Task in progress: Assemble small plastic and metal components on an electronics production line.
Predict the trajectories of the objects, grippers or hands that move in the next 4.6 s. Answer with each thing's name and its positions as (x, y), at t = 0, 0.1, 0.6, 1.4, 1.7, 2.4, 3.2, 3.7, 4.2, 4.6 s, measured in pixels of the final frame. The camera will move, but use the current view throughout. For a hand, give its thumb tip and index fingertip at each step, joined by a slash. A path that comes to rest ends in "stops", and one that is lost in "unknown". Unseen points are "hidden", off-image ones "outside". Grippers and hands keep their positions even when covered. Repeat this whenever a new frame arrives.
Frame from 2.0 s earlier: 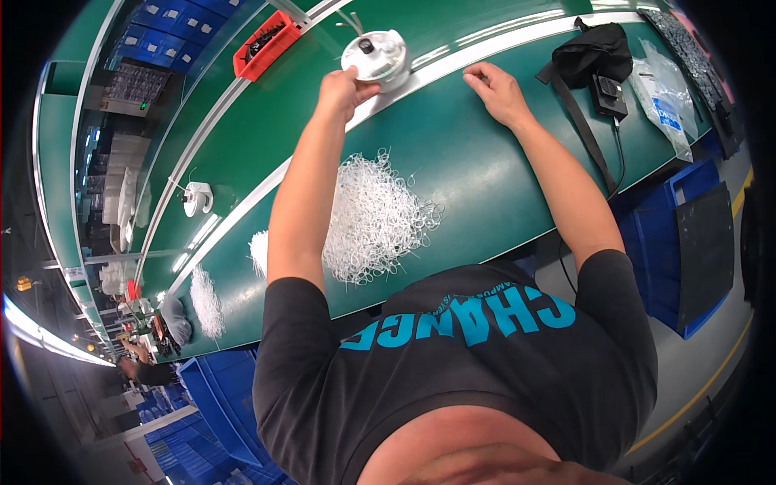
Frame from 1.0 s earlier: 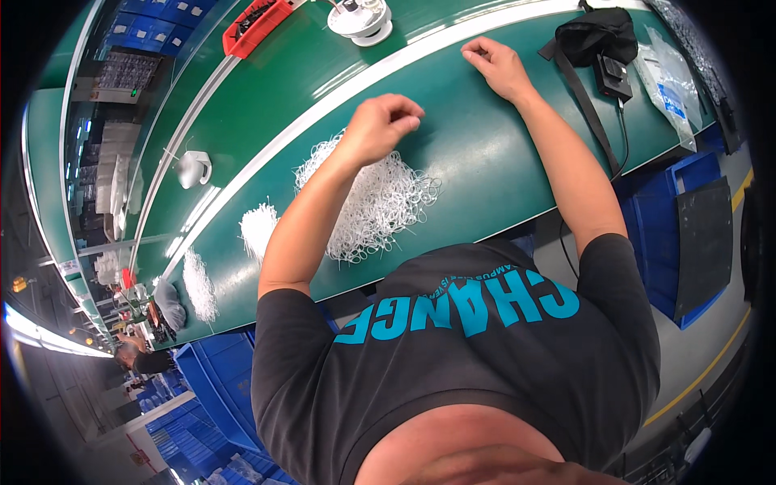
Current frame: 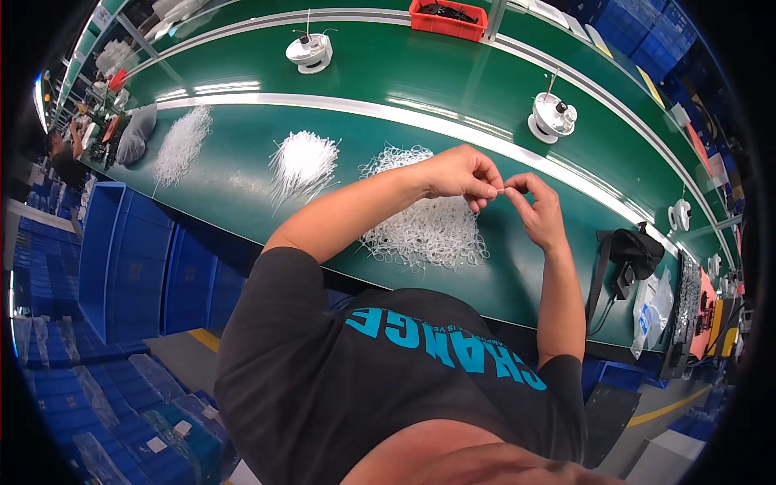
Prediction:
white round motor housing with wires: (309, 52) (309, 52) (309, 52) (466, 86) (531, 154) (549, 208) stops
looped white cable tie: (501, 190) (494, 187) hidden hidden hidden hidden (526, 158) (543, 164) (543, 169) (543, 172)
left hand: (495, 193)/(495, 192) (483, 187)/(484, 186) (317, 58)/(322, 65) (428, 95)/(430, 95) (483, 149)/(485, 150) (507, 193)/(504, 195) (523, 154)/(522, 153) (541, 162)/(540, 156) (543, 160)/(545, 164) (545, 169)/(542, 173)
right hand: (512, 190)/(514, 186) (511, 188)/(512, 184) (523, 191)/(525, 191) (520, 153)/(516, 152) (543, 147)/(540, 147) (554, 179)/(549, 175) (548, 173)/(541, 172) (547, 178)/(541, 178) stops

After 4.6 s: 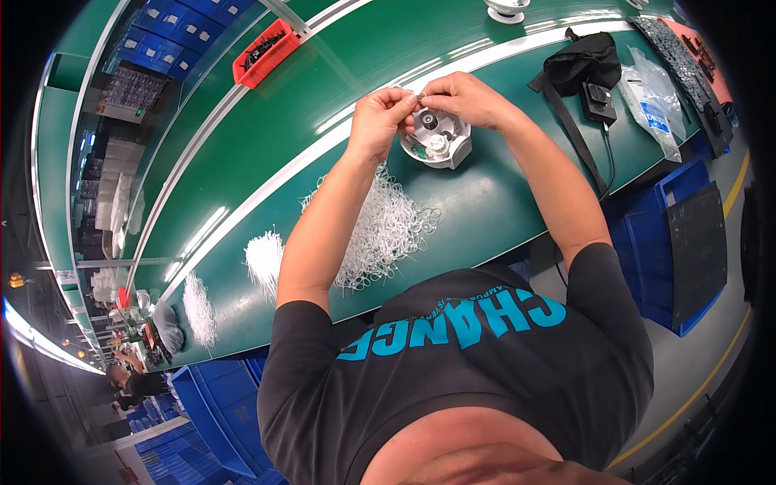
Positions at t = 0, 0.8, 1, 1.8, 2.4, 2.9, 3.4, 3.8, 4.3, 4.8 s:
white round motor housing with wires: (435, 135) (436, 135) (438, 133) (431, 137) (357, 70) (332, 95) stops
left hand: (414, 95)/(417, 99) (418, 114)/(419, 107) (414, 123)/(419, 112) (406, 112)/(402, 107) (345, 78)/(353, 82) (313, 134)/(314, 132) (295, 280)/(297, 280) (297, 287)/(299, 286) (387, 315)/(375, 317) (367, 300)/(363, 298)
right hand: (426, 100)/(425, 107) (428, 84)/(427, 88) (440, 76)/(437, 86) (432, 112)/(437, 104) (455, 91)/(456, 89) (465, 85)/(466, 84) (466, 75)/(471, 73) (472, 70)/(477, 68) (458, 69)/(464, 66) (448, 80)/(453, 77)

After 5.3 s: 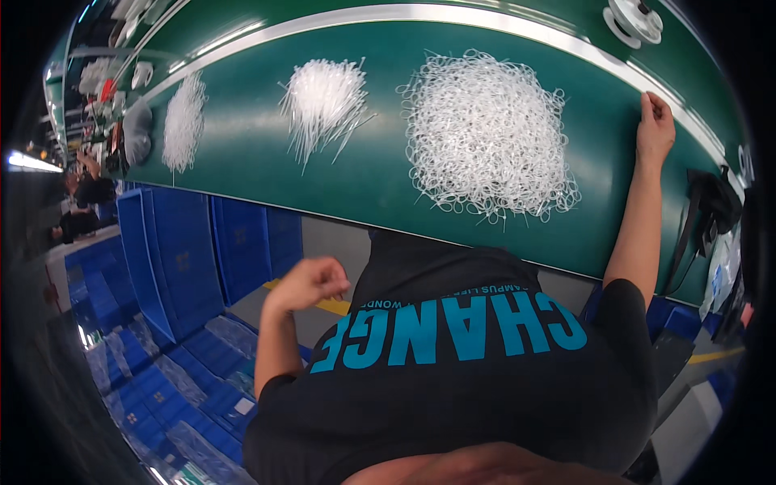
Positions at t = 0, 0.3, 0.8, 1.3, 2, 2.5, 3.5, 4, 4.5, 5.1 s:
white cable tie: hidden hidden hidden (378, 63) (499, 76) (500, 82) (502, 84) (429, 80) hidden hidden
left hand: (346, 279)/(341, 277) (370, 92)/(365, 86) (370, 103)/(364, 101) (377, 65)/(374, 63) (485, 72)/(483, 65) (487, 75)/(484, 69) (493, 85)/(496, 78) (444, 79)/(439, 70) (362, 104)/(357, 103) (452, 68)/(454, 63)
right hand: (645, 93)/(647, 92) (640, 86)/(643, 89) (637, 85)/(640, 85) (652, 86)/(656, 80) (510, 83)/(517, 71) (512, 89)/(515, 82) (505, 93)/(512, 88) (506, 94)/(514, 94) (496, 102)/(512, 106) (480, 113)/(486, 93)

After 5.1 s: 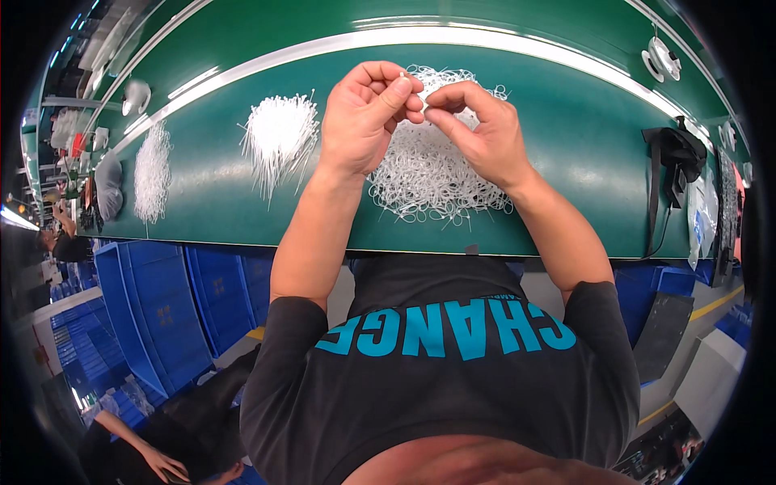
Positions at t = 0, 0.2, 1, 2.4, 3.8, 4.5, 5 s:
white cable tie: (417, 95) (434, 92) (430, 104) (429, 101) (438, 105) hidden hidden
left hand: (400, 79)/(401, 74) (419, 94)/(419, 85) (419, 99)/(416, 92) (420, 100)/(418, 92) (430, 109)/(431, 101) (364, 96)/(356, 91) (319, 135)/(313, 137)
right hand: (432, 117)/(434, 97) (450, 100)/(453, 85) (444, 108)/(443, 104) (443, 108)/(446, 105) (446, 113)/(451, 105) (455, 103)/(458, 95) (442, 115)/(443, 109)

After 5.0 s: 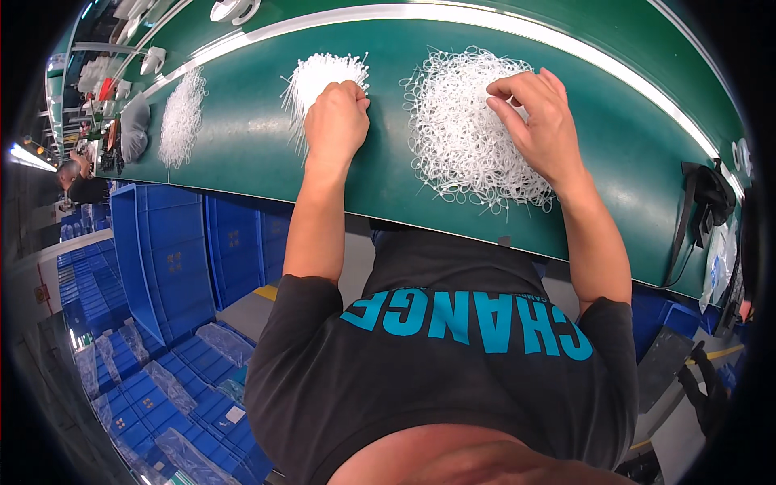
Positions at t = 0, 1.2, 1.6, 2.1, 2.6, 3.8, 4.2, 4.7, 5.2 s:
white round motor housing with wires: (234, 8) (234, 8) (234, 8) (234, 8) (234, 8) (234, 8) (234, 8) (234, 8) outside
left hand: (363, 100)/(357, 101) (477, 65)/(472, 61) (489, 86)/(485, 76) (486, 86)/(482, 78) (486, 86)/(484, 82) (493, 87)/(500, 75) (488, 106)/(487, 93) outside outside
right hand: (496, 100)/(499, 94) (497, 96)/(502, 84) (508, 85)/(521, 64) (504, 91)/(502, 82) (503, 91)/(501, 83) (505, 88)/(510, 83) (499, 88)/(502, 78) (575, 62)/(572, 59) (602, 64)/(595, 58)

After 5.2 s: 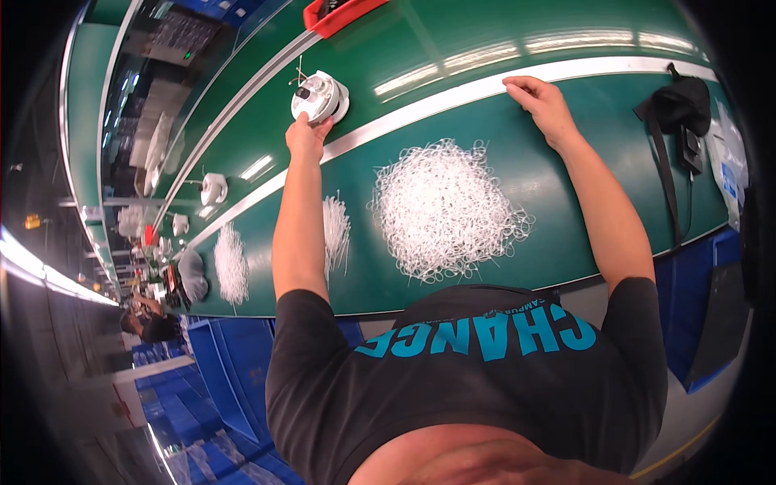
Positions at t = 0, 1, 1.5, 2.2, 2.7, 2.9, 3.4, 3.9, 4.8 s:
white round motor housing with wires: (319, 99) (549, 109) (549, 106) (544, 107) (544, 108) (541, 110) (546, 109) (538, 110) (530, 108)
looped white cable tie: hidden hidden hidden (486, 81) (484, 69) (482, 54) (491, 66) hidden hidden
left hand: (304, 111)/(312, 111) (505, 110)/(502, 116) (482, 94)/(478, 98) (484, 86)/(483, 82) (482, 75)/(480, 72) (482, 63)/(475, 58) (492, 73)/(486, 69) (498, 92)/(493, 87) (484, 88)/(482, 84)
right hand: (507, 87)/(504, 83) (509, 62)/(503, 65) (504, 65)/(496, 68) (516, 64)/(516, 61) (499, 65)/(495, 68) (499, 70)/(497, 71) (497, 71)/(498, 73) (502, 52)/(504, 60) (511, 93)/(510, 85)

